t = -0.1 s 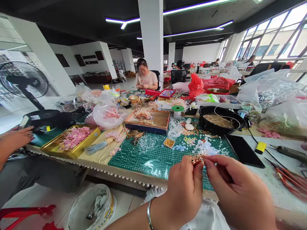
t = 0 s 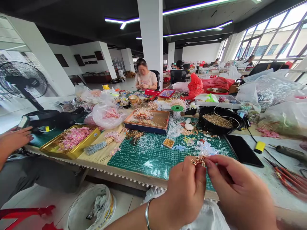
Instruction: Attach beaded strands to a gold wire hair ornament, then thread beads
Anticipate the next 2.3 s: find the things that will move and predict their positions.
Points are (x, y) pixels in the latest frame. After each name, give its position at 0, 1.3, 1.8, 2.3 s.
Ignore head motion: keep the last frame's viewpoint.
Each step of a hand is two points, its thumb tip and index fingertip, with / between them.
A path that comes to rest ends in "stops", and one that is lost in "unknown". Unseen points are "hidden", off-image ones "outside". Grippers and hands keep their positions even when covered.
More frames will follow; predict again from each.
gold wire hair ornament with pale blue beads: (202, 156) (194, 147) (207, 118) (217, 106)
left hand: (203, 169)/(205, 172) (191, 147)/(190, 155) (207, 113)/(206, 119) (218, 105)/(216, 110)

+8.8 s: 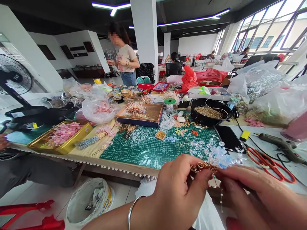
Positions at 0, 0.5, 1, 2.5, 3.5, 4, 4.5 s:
gold wire hair ornament with pale blue beads: (215, 164) (218, 173) (228, 214) (231, 200) (204, 143) (209, 106) (210, 99)
red-handled scissors: (265, 162) (265, 162) (265, 162) (265, 162) (265, 162) (238, 127) (223, 108)
left hand: (209, 170)/(207, 173) (212, 178)/(210, 177) (224, 229)/(226, 224) (217, 191)/(211, 192) (196, 146)/(196, 147) (203, 108)/(203, 108) (207, 101)/(205, 102)

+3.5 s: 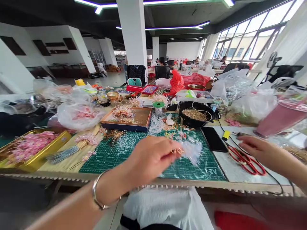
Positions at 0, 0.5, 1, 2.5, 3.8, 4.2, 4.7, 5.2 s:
gold wire hair ornament with pale blue beads: (188, 151) (194, 110) (195, 102) (160, 163) (154, 184) (158, 183) (156, 189) (167, 209)
red-handled scissors: (244, 157) (220, 128) (206, 112) hidden (244, 158) stops
pale blue beaded wire strand: (184, 150) (184, 150) (184, 150) (184, 150) (182, 150) (197, 141) (187, 141) (181, 165)
left hand: (181, 155)/(181, 155) (189, 112)/(189, 112) (192, 105)/(191, 106) (154, 157)/(152, 164) (147, 178)/(147, 186) (149, 174)/(149, 182) (139, 162)/(148, 175) (163, 167)/(166, 188)

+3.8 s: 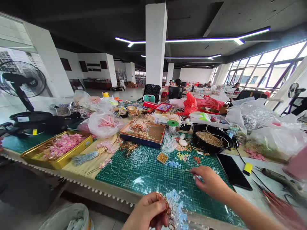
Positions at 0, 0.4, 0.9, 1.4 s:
gold wire hair ornament with pale blue beads: (174, 210) (178, 209) (176, 216) outside
pale blue beaded wire strand: (197, 176) (214, 169) (204, 168) (201, 194)
left hand: (167, 200)/(165, 211) (169, 197)/(167, 206) (160, 180)/(167, 198) (186, 191)/(188, 216)
right hand: (194, 174)/(192, 174) (208, 151)/(205, 152) (203, 156)/(201, 153) (189, 175)/(191, 181)

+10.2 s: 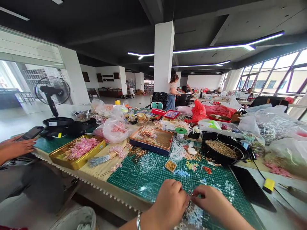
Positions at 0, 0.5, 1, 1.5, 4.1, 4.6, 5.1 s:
gold wire hair ornament with pale blue beads: (192, 212) (192, 203) (193, 203) (193, 208) (197, 202) (198, 191) (197, 194)
left hand: (187, 198)/(183, 202) (181, 185)/(180, 193) (185, 190)/(179, 198) (192, 197)/(189, 202) (193, 213)/(197, 207) (190, 192)/(194, 196) (194, 196)/(195, 198)
right hand: (196, 198)/(194, 202) (186, 186)/(190, 192) (188, 186)/(192, 194) (192, 191)/(190, 192) (200, 213)/outside (200, 210)/(200, 209) (210, 201)/(206, 206)

